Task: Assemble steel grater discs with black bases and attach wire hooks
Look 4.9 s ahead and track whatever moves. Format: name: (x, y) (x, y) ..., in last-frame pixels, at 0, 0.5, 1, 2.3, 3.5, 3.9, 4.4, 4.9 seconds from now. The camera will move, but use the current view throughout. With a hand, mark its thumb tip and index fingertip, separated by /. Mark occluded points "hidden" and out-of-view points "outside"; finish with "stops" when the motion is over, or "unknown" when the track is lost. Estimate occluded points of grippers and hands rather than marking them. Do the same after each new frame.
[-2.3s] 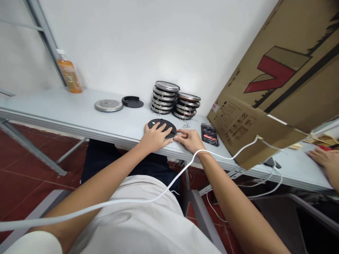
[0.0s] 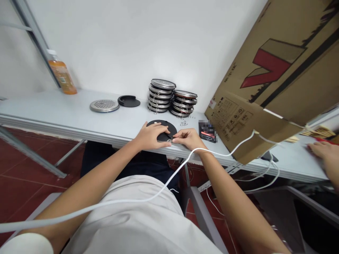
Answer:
left hand: (170, 145)/(169, 134) (169, 141)/(169, 135) (169, 140)/(169, 134) (167, 139)/(168, 133) (169, 140)/(168, 134) (168, 139)/(168, 133) (165, 136)/(169, 133) (169, 145)/(168, 132)
right hand: (172, 142)/(174, 138) (172, 142)/(171, 139) (171, 141)/(171, 139) (170, 141)/(171, 137) (170, 140)/(173, 141) (169, 139)/(172, 141) (179, 128)/(178, 134) (167, 141)/(169, 134)

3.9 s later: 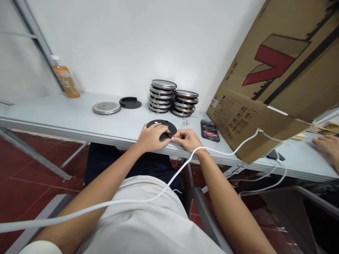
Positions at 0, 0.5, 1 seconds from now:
right hand: (170, 139)/(174, 141) (181, 127)/(180, 134) (168, 141)/(171, 135)

